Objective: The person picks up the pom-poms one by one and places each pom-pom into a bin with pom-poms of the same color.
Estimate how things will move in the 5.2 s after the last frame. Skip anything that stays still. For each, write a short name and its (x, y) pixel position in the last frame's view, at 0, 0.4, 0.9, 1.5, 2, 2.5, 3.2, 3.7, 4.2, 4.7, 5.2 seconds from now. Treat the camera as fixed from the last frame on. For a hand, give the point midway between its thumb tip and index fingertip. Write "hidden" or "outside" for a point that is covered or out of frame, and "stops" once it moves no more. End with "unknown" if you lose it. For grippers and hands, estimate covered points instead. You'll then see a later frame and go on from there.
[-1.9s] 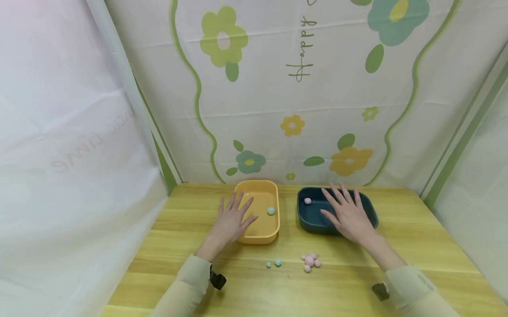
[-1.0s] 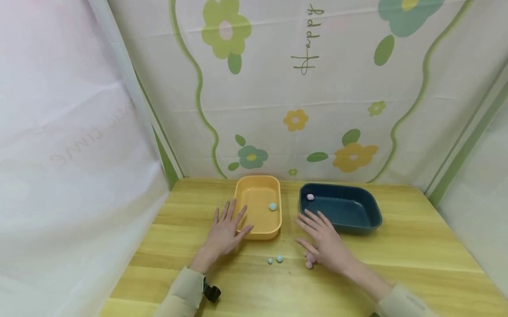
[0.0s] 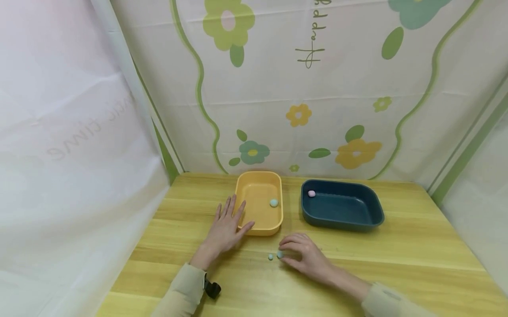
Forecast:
medium mint-green pom-pom: (280, 254) (280, 254) (279, 255) (282, 251) (281, 240) (279, 227) (274, 214) (270, 218) (267, 222) stops
right hand: (281, 257) (278, 257) (278, 259) (281, 254) (281, 243) (277, 230) (272, 216) (273, 215) (275, 227) (270, 248) (270, 261)

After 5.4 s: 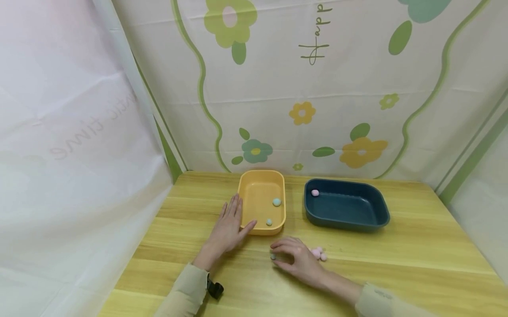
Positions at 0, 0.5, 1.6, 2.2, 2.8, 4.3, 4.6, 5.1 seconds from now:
small mint-green pom-pom: (273, 257) (273, 257) (284, 245) (288, 235) (283, 219) (278, 223) stops
right hand: (272, 260) (273, 261) (283, 249) (288, 238) (282, 222) (293, 208) (315, 206) (346, 205)

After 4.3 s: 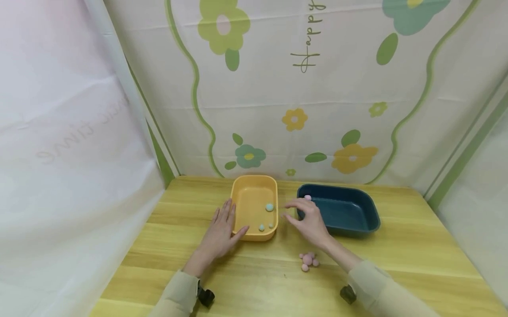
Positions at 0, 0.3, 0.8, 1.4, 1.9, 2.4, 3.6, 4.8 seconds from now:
left hand: (239, 217) (239, 216) (241, 217) (242, 216) (280, 237) (305, 250) (311, 262) (311, 262)
right hand: (285, 213) (307, 211) (337, 210) (353, 210) (359, 210) stops

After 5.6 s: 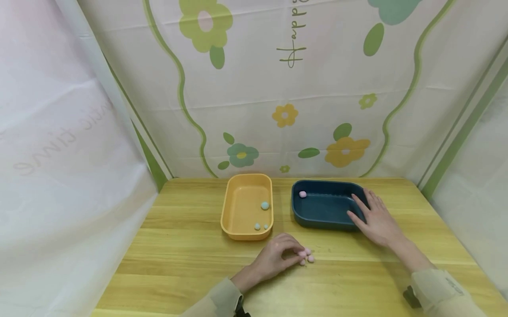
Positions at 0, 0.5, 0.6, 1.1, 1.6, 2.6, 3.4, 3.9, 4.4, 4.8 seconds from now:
large pink pom-pom: (303, 254) (304, 250) (305, 249) (308, 235) (313, 223) (318, 210) (312, 214) (308, 216) stops
left hand: (306, 260) (306, 256) (306, 254) (311, 240) (315, 227) (321, 214) (319, 215) (315, 233) (309, 250) (302, 254)

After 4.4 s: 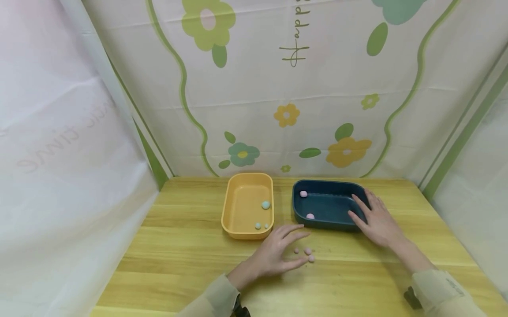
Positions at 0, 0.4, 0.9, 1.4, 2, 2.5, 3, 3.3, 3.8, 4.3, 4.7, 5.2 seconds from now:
tiny pink pom-pom: (296, 250) (296, 250) (296, 250) (297, 251) (295, 249) (297, 243) (306, 233) (310, 224) (315, 212) (314, 202) (324, 200) (337, 197)
left hand: (310, 250) (303, 254) (301, 258) (300, 258) (298, 254) (300, 247) (309, 235) (314, 227) (318, 214) (318, 204) (319, 204) (322, 215)

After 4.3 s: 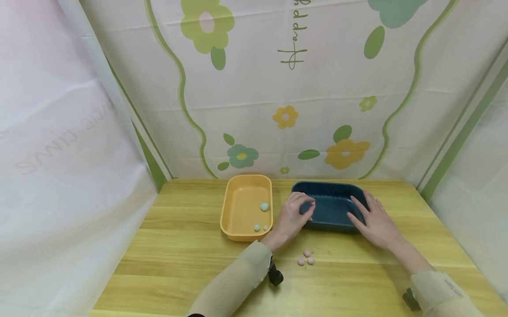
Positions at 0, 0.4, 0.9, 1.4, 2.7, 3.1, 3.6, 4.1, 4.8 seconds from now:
tiny pink pom-pom: (313, 203) (323, 201) (336, 198) stops
medium pink pom-pom: (301, 262) (301, 262) (301, 262) (301, 262) (301, 262) (301, 262) (302, 261) (299, 258) (302, 248)
left hand: (317, 206) (318, 206) (321, 216) (316, 237) (303, 260) (305, 262) (305, 266) (302, 263) (304, 250)

